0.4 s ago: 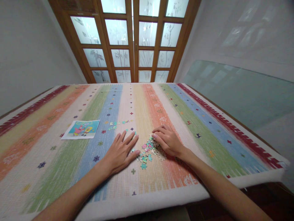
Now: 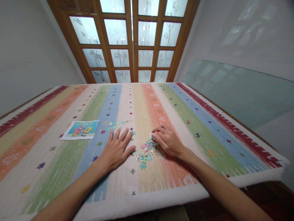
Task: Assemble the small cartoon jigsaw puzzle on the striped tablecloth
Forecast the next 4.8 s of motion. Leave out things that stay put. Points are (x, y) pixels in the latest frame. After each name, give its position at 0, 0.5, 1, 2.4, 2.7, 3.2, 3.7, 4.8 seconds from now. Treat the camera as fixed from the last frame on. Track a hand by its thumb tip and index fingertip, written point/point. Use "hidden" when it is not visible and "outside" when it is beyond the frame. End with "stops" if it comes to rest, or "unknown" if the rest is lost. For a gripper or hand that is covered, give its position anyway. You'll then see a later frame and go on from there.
teal jigsaw piece: (128, 130) (127, 130) (123, 127) stops
pale green jigsaw piece: hidden hidden hidden hidden hidden hidden (142, 138) (127, 126)
left hand: (134, 147)/(133, 133) (135, 148)/(137, 135) (131, 143)/(130, 133) (143, 155)/(145, 154) (138, 148)/(142, 148) (137, 147)/(141, 146) (142, 153)/(146, 141) (131, 135)/(130, 127)
right hand: (154, 136)/(152, 141) (154, 136)/(152, 141) (155, 134)/(153, 140) (154, 134)/(155, 134) (154, 132)/(154, 134) (157, 131)/(154, 133) (150, 135)/(143, 134) (155, 132)/(151, 137)

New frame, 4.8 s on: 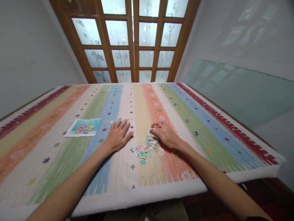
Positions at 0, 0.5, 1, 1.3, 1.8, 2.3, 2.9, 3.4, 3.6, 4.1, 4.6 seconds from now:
turquoise jigsaw piece: hidden hidden hidden hidden (144, 141) (135, 139) (132, 138) (129, 137) (121, 134) (112, 129) (112, 130)
left hand: (132, 133)/(131, 125) (132, 134)/(131, 125) (137, 140)/(140, 131) (140, 145)/(146, 138) (143, 145)/(145, 140) (134, 139)/(134, 143) (132, 143)/(132, 145) (136, 146)/(132, 146) (128, 140)/(122, 143) (111, 133)/(112, 133) (109, 133)/(110, 135)
right hand: (154, 130)/(151, 135) (153, 133)/(150, 136) (151, 136)/(151, 137) (150, 137)/(149, 137) (149, 139)/(148, 140) (148, 141)/(147, 143) (149, 140)/(149, 143) (150, 139)/(149, 142) stops

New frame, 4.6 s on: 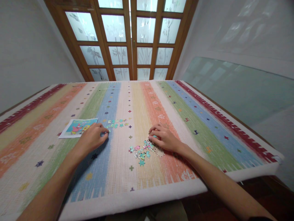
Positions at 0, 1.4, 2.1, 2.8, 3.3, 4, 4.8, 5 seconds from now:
left hand: (106, 134)/(108, 135) (108, 130)/(110, 124) (107, 130)/(109, 124) (129, 139)/(133, 132) (141, 148)/(143, 143) (136, 144)/(138, 142) (145, 158)/(150, 149) (143, 154)/(148, 148)
right hand: (150, 137)/(149, 141) (150, 138)/(149, 140) (148, 141)/(148, 142) (148, 137)/(148, 141) (145, 142)/(146, 147) (156, 143)/(155, 142) (153, 138)/(150, 139) (154, 136)/(152, 138)

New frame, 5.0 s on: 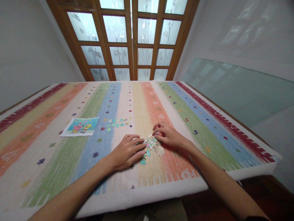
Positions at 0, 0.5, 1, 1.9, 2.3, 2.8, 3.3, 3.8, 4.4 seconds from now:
teal patterned jigsaw piece: hidden hidden hidden hidden (149, 139) (144, 147) (112, 130) stops
left hand: (143, 153)/(149, 147) (143, 152)/(149, 147) (142, 149)/(146, 144) (137, 143)/(141, 137) (139, 144)/(142, 139) (144, 147)/(142, 150) (119, 132)/(113, 134) (116, 131)/(110, 135) (114, 131)/(110, 135)
right hand: (154, 136)/(152, 137) (148, 142)/(147, 141) (153, 132)/(153, 136) (153, 136)/(150, 137) (151, 139)/(151, 140) (145, 147)/(143, 150) (151, 137)/(149, 139) (153, 135)/(151, 138) (152, 135)/(151, 138)

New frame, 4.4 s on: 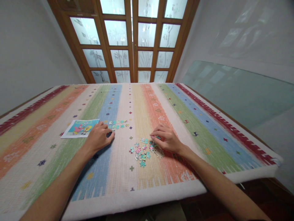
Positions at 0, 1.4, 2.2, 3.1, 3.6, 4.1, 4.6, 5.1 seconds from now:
left hand: (114, 133)/(111, 137) (110, 134)/(107, 137) (139, 151)/(142, 148) (141, 152)/(141, 156) (144, 160)/(144, 158) (144, 163)/(144, 161) (145, 161)/(146, 156) (145, 156)/(145, 153)
right hand: (152, 137)/(151, 139) (155, 133)/(154, 136) (157, 155)/(155, 150) (155, 149)/(157, 148) (153, 149)/(152, 149) (151, 159)/(148, 156) (149, 155)/(151, 155) (150, 157)/(149, 152)

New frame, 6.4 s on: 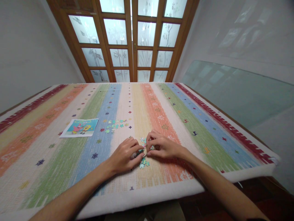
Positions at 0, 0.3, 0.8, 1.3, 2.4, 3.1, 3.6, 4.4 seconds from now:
light teal jigsaw piece: (147, 153) (144, 152) (120, 132) (119, 131) (116, 130) stops
left hand: (143, 153)/(145, 152) (143, 153)/(144, 154) (119, 134)/(118, 137) (119, 132)/(117, 131) (117, 131)/(114, 133) (117, 131)/(115, 133) (120, 131)/(120, 130) (134, 148)/(137, 148)
right hand: (147, 155)/(149, 155) (145, 154)/(147, 154) (148, 145)/(148, 147) (148, 144)/(149, 147) (148, 144)/(149, 147) (148, 145)/(150, 148) (151, 136)/(153, 139) (150, 153)/(148, 153)

